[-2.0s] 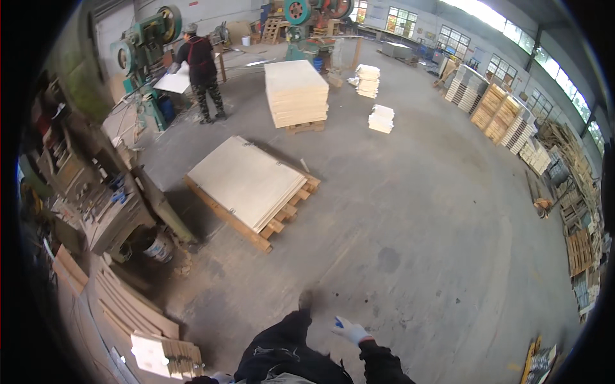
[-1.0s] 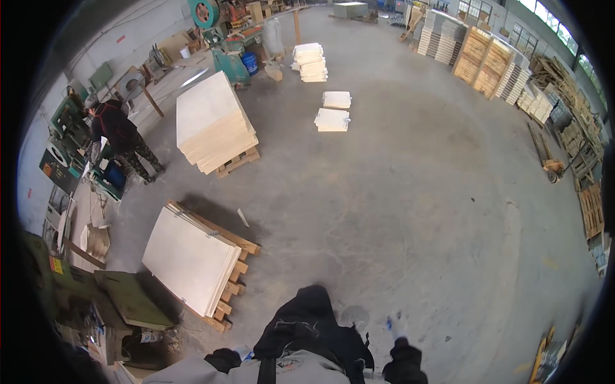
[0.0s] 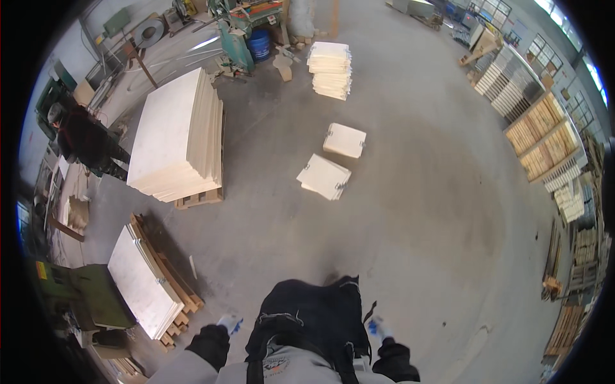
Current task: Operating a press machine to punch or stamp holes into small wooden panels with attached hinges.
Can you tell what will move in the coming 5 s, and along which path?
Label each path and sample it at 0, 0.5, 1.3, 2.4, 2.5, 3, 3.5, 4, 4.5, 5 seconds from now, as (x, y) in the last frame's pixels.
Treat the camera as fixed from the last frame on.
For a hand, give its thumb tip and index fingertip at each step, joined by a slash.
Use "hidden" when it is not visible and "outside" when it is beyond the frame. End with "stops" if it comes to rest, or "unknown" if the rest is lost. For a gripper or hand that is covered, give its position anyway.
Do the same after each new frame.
stack of small hinged wooden panels: (324, 177) (324, 177) (324, 177) (329, 184) (322, 194) (318, 182) (280, 164) (186, 243) (171, 366) outside
left hand: (242, 315)/(240, 322) (274, 240)/(277, 243) (377, 208)/(377, 213) (329, 201)/(331, 206) (321, 211)/(323, 214) (312, 195)/(310, 199) (299, 189)/(282, 194) (227, 266)/(207, 282) (197, 383)/outside outside
right hand: (371, 315)/(368, 318) (375, 193)/(372, 199) (347, 162)/(351, 169) (341, 166)/(342, 175) (338, 176)/(338, 186) (337, 169)/(334, 179) unknown

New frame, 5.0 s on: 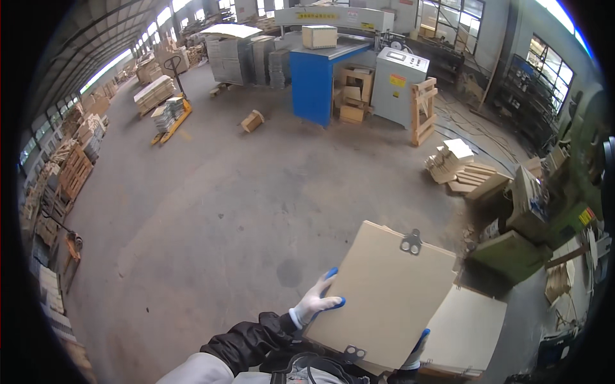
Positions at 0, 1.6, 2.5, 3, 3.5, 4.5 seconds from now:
stack of small hinged wooden panels: (384, 293) (463, 109) (469, 132) (473, 150) (463, 146) (470, 140)
left hand: (340, 301)/(342, 276) (436, 109)/(437, 114) (446, 135)/(444, 138) (446, 143)/(443, 146) (443, 145)/(437, 145) (439, 141)/(439, 141)
right hand: (428, 333)/(410, 317) (461, 137)/(455, 139) (459, 148)/(461, 154) (458, 153)/(461, 159) (441, 152)/(441, 161) (464, 79)/(462, 85)

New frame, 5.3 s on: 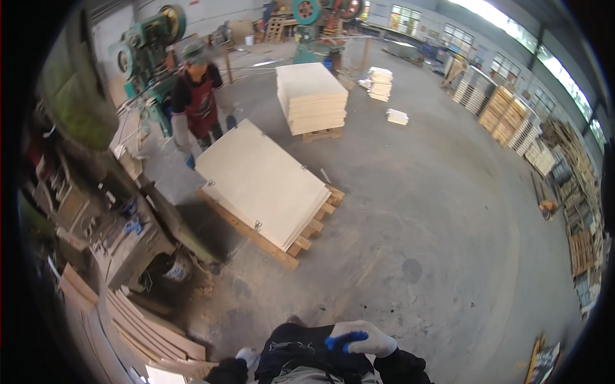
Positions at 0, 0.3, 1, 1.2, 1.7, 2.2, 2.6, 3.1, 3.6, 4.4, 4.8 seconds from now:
left hand: (260, 355)/(257, 353) (277, 251)/(273, 250) (329, 273)/(323, 276) (349, 216)/(343, 218) (383, 142)/(378, 145) (391, 142)/(390, 147) (409, 98)/(405, 101) (414, 95)/(412, 98) (415, 95)/(414, 97) (404, 118)/(404, 121) (394, 124)/(394, 130)
right hand: (346, 350)/(331, 343) (357, 298)/(351, 293) (419, 184)/(415, 184) (424, 172)/(421, 171) (432, 134)/(430, 135) (426, 135)/(422, 136) (424, 115)/(422, 116) (423, 100)/(420, 101) (409, 94)/(408, 97) (401, 112)/(400, 114) (397, 118)/(396, 119)

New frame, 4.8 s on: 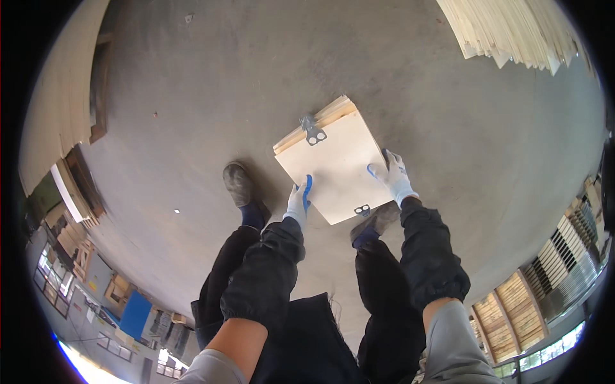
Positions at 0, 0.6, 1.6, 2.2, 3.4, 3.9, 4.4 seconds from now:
stack of small hinged wooden panels: (334, 161) (322, 172) (313, 242) hidden hidden outside (113, 358)
left hand: (302, 178)/(301, 176) (298, 180)/(287, 181) (256, 228)/(263, 213) unknown
right hand: (367, 165)/(387, 148) (363, 182)/(373, 167) (388, 241)/(378, 236) unknown

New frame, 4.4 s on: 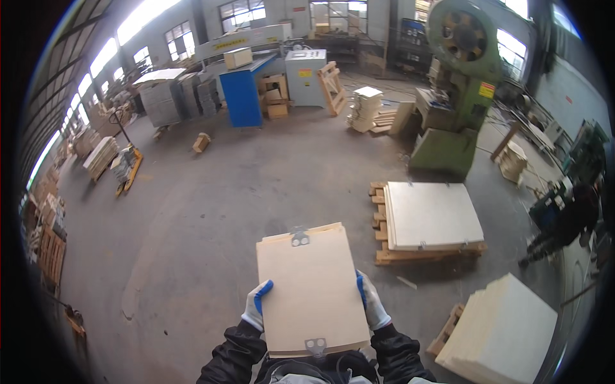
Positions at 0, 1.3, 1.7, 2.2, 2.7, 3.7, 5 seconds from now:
stack of small hinged wooden panels: (310, 291) (326, 91) (347, 76) (361, 77) (371, 86) stops
left hand: (269, 281)/(281, 280) (314, 94)/(316, 98) (337, 80)/(338, 83) (352, 81)/(353, 84) (360, 91)/(357, 91) (355, 94)/(352, 94) (349, 93)/(349, 93)
right hand: (365, 277)/(354, 269) (349, 96)/(342, 101) (361, 87)/(359, 90) (370, 88)/(369, 90) (370, 94)/(375, 99) (379, 93)/(381, 97) (455, 83)/(453, 87)

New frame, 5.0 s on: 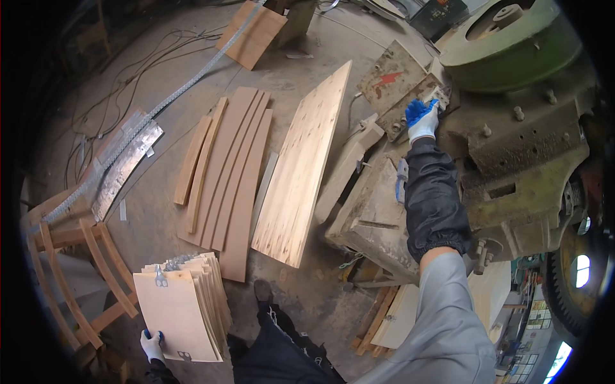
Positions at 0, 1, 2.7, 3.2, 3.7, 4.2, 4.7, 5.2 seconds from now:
single hinged wooden panel: (175, 315) (177, 324) (403, 305) (415, 285) (412, 267) (410, 259) (412, 251) (414, 249)
left hand: (157, 333)/(154, 329) (164, 335)/(158, 329) (374, 308)/(371, 279) (392, 277)/(390, 252) (383, 264)/(385, 240) (379, 250)/(380, 229) (381, 242)/(380, 221) (383, 240)/(383, 218)
right hand: (438, 100)/(420, 101) (221, 367)/(234, 349) (421, 325)/(427, 311) (434, 307)/(439, 294) (424, 293)/(430, 283) (428, 288)/(432, 276) (431, 280)/(435, 269) (432, 277)/(434, 267)

